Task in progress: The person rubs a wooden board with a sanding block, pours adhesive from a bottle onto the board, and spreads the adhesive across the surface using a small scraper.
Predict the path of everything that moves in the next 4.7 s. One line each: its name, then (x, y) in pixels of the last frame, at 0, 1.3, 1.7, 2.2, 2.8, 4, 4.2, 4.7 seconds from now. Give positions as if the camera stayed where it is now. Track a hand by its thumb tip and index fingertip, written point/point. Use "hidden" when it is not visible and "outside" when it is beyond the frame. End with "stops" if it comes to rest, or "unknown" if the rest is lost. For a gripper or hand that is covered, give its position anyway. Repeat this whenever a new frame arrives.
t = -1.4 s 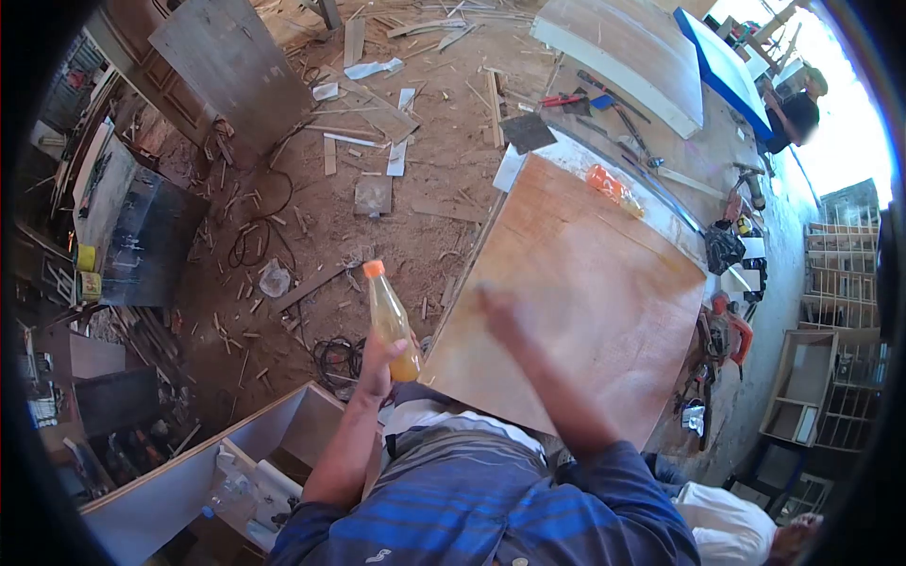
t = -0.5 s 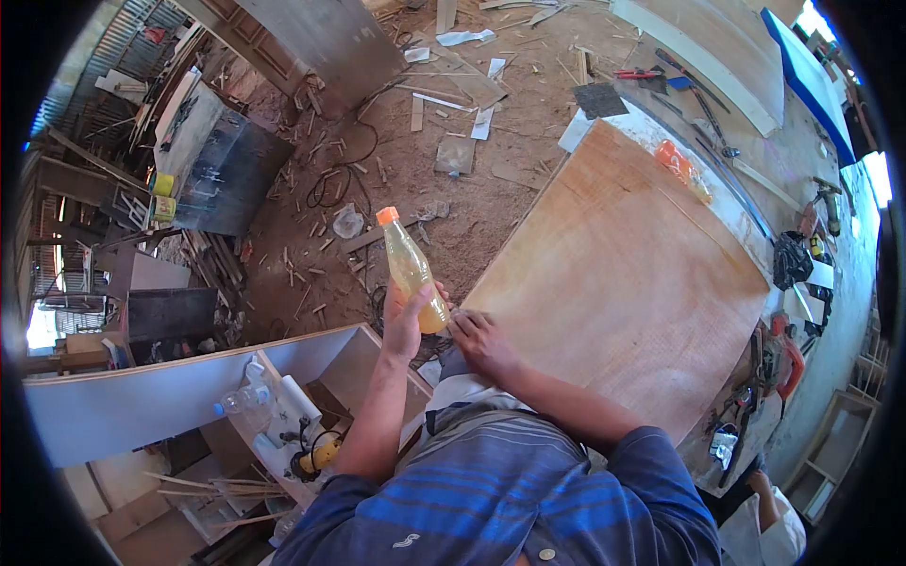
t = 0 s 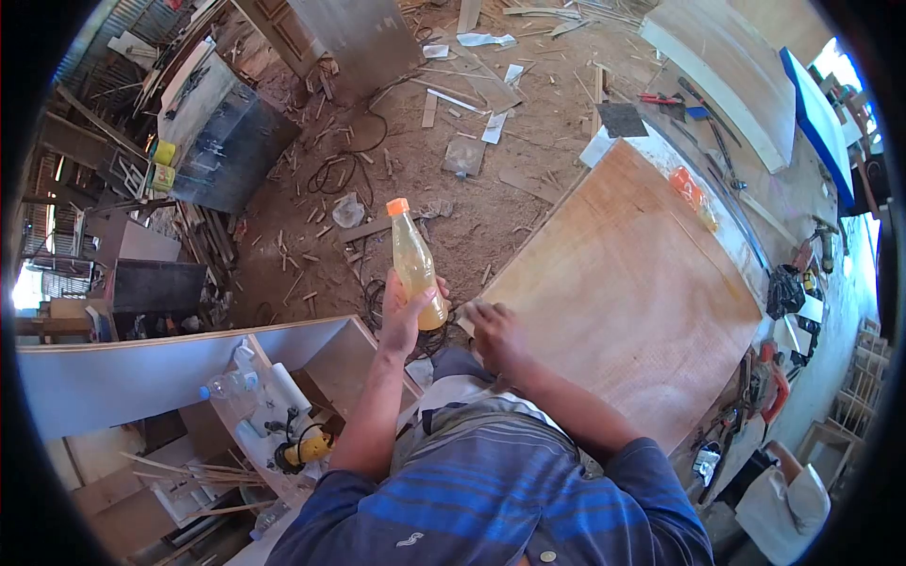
orange-capped bottle of yellow adhesive: (415, 266) (539, 205) (737, 114) (676, 181) (694, 183) (785, 286) (765, 283) (715, 253)
small flat scraper: (466, 317) (565, 299) (680, 336) (677, 338) (679, 335) (693, 334) stops
left hand: (429, 287)/(424, 267) (522, 212)/(504, 185) (808, 188)/(791, 116) (697, 132)/(701, 147) (719, 137)/(720, 152) (811, 256)/(806, 275) (790, 266)/(780, 275) (728, 270)/(726, 243)
right hand: (473, 336)/(465, 314) (571, 312)/(567, 302) (683, 334)/(680, 330) stops

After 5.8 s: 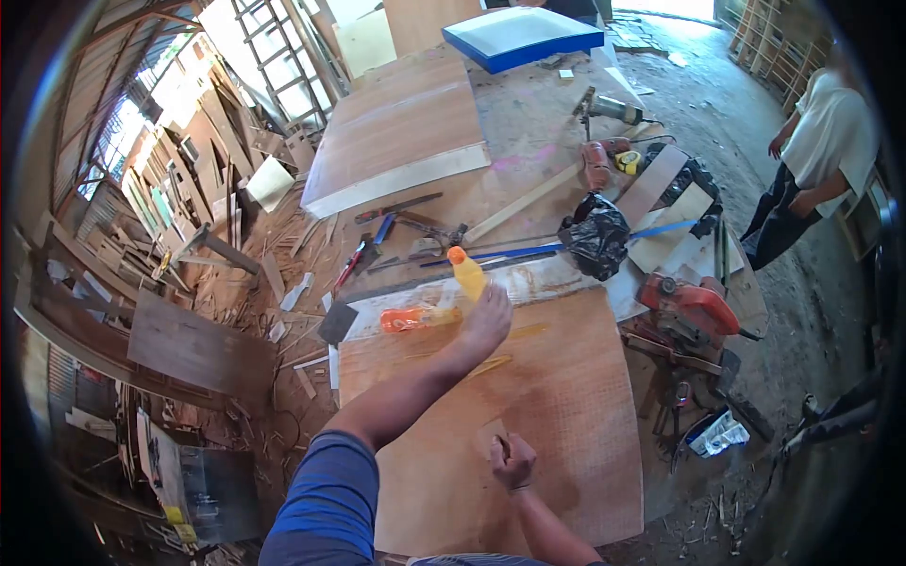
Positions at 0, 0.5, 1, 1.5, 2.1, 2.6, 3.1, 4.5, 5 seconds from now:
clear bottle with orange label: (418, 318) (418, 303) (390, 286) (389, 295) stops
small flat scraper: (491, 436) (489, 438) (489, 438) (499, 431) (394, 379) (390, 352) (359, 434) (400, 366) (361, 512)
left hand: (497, 312)/(497, 300) (398, 312)/(398, 299) (390, 306)/(373, 296) (425, 509)/(403, 492) (421, 517)/(407, 501) (416, 518)/(404, 500) (412, 520)/(400, 508) (418, 559)/(427, 558) (422, 558)/(431, 558)
right hand: (497, 441)/(499, 442) (497, 441)/(499, 436) (496, 439)/(500, 438) (503, 432)/(509, 427) (399, 387)/(397, 380) (387, 357)/(389, 348) (361, 438)/(367, 433) (402, 376)/(411, 371) (365, 518)/(362, 513)

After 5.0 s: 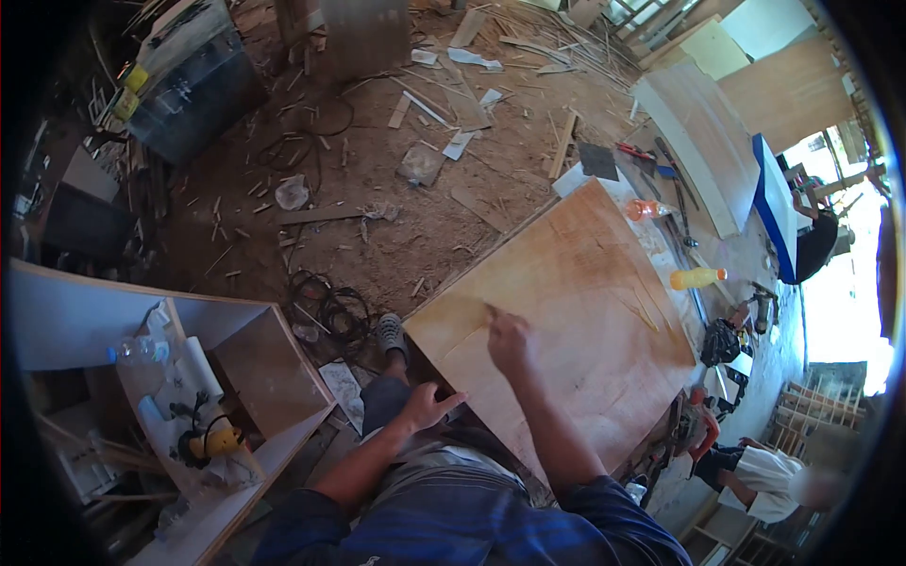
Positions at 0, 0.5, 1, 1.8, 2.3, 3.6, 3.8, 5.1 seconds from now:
small flat scraper: (491, 311) (489, 318) (601, 239) (593, 233) (481, 291) (443, 343) (438, 371) (540, 311)
left hand: (463, 399)/(449, 399) (467, 410)/(448, 407) (468, 404)/(452, 398) (469, 404)/(458, 397) (468, 406)/(452, 402) (469, 406)/(455, 405) (474, 413)/(456, 414) (477, 410)/(463, 413)
right hand: (491, 321)/(488, 312) (494, 331)/(494, 328) (602, 245)/(604, 250) (593, 236)/(594, 226) (486, 301)/(477, 287) (450, 353)/(444, 341) (455, 377)/(446, 360) (542, 320)/(540, 312)

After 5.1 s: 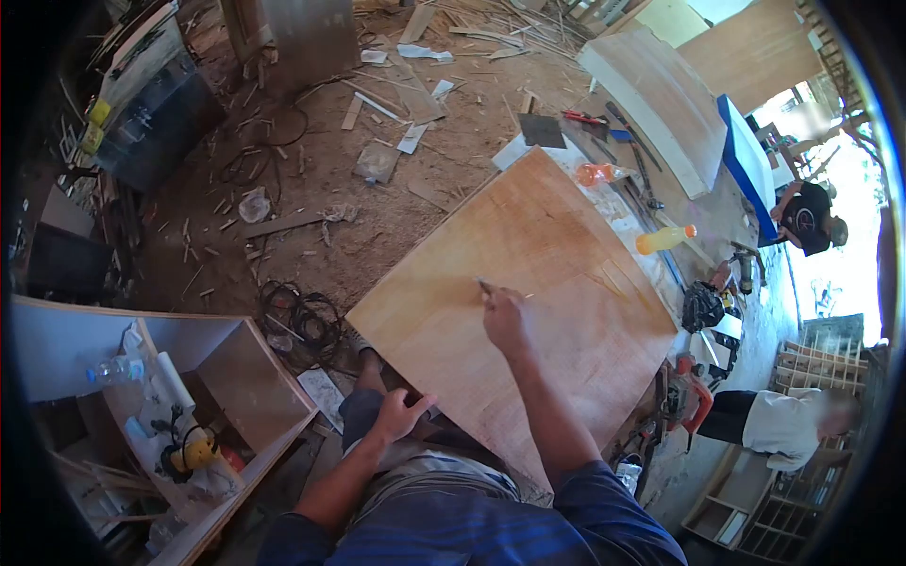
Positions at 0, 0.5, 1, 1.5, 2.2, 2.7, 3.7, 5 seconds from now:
small flat scraper: (486, 289) (371, 376) (622, 267) (481, 314) (600, 302) (609, 288) (590, 324) (525, 370)
left hand: (432, 399)/(421, 404) (426, 397)/(418, 392) (431, 401)/(422, 394) (431, 401)/(421, 401) (447, 413)/(435, 414) (450, 412)/(436, 413) (448, 424)/(441, 421) (452, 437)/(447, 429)
right hand: (488, 298)/(485, 290) (398, 382)/(387, 367) (624, 264)/(623, 264) (484, 327)/(482, 317) (597, 306)/(594, 304) (612, 289)/(608, 285) (588, 328)/(586, 314) (527, 385)/(524, 368)

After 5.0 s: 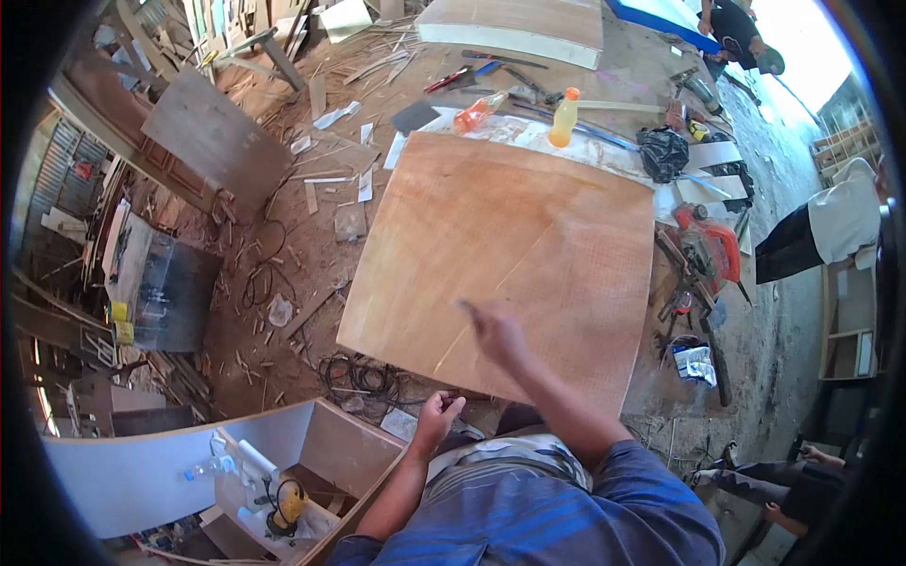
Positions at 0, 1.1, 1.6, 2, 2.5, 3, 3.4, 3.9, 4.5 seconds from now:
small flat scraper: (464, 307) (424, 364) (558, 230) (590, 188) (444, 357) (592, 227) (603, 192) (464, 361) (617, 214)
left hand: (461, 400)/(459, 395) (446, 420)/(448, 409) (462, 404)/(461, 392) (448, 400)/(455, 390) (408, 411)/(415, 398) (443, 404)/(452, 390) (445, 399)/(457, 386) (414, 421)/(426, 407) (452, 402)/(463, 387)
right hand: (474, 319)/(462, 306) (440, 378)/(430, 365) (567, 244)/(557, 229) (596, 196)/(590, 189) (459, 366)/(455, 361) (593, 238)/(584, 226) (610, 207)/(607, 206) (481, 375)/(476, 365) (618, 218)/(619, 216)

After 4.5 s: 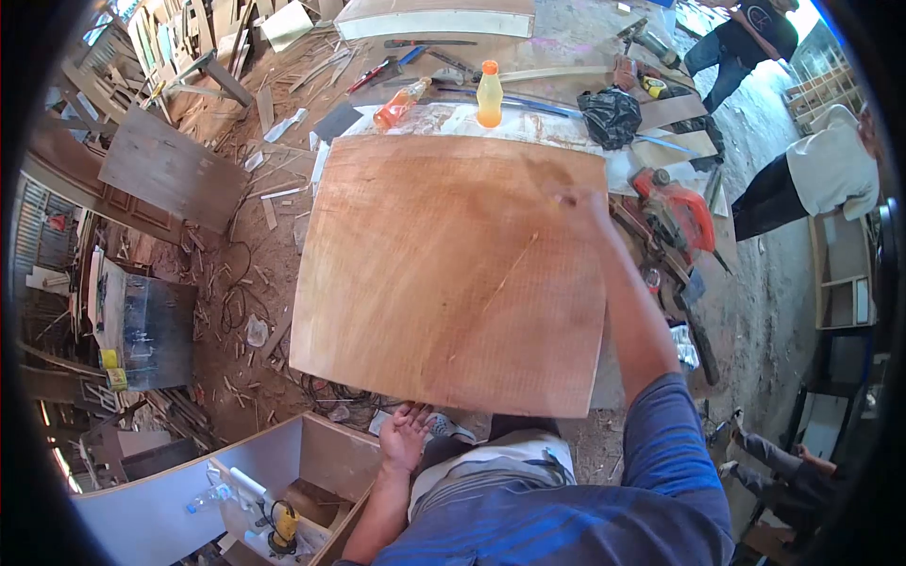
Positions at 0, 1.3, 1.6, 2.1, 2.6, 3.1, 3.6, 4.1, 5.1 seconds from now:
small flat scraper: (558, 194) (442, 398) (576, 212) (565, 217) (430, 414) (587, 203) (539, 273) (473, 409) (458, 426)
left hand: (401, 417)/(414, 399) (389, 441)/(399, 422) (410, 421)/(418, 402) (410, 418)/(419, 400) (397, 430)/(407, 411) (410, 415)/(418, 397) (407, 418)/(417, 398) (398, 420)/(415, 400) (398, 419)/(416, 400)
right hand: (559, 199)/(560, 195) (463, 403)/(449, 387) (581, 219)/(577, 211) (573, 224)/(566, 222) (454, 425)/(449, 419) (592, 216)/(590, 213) (551, 283)/(544, 281) (488, 413)/(479, 405) (479, 436)/(472, 425)

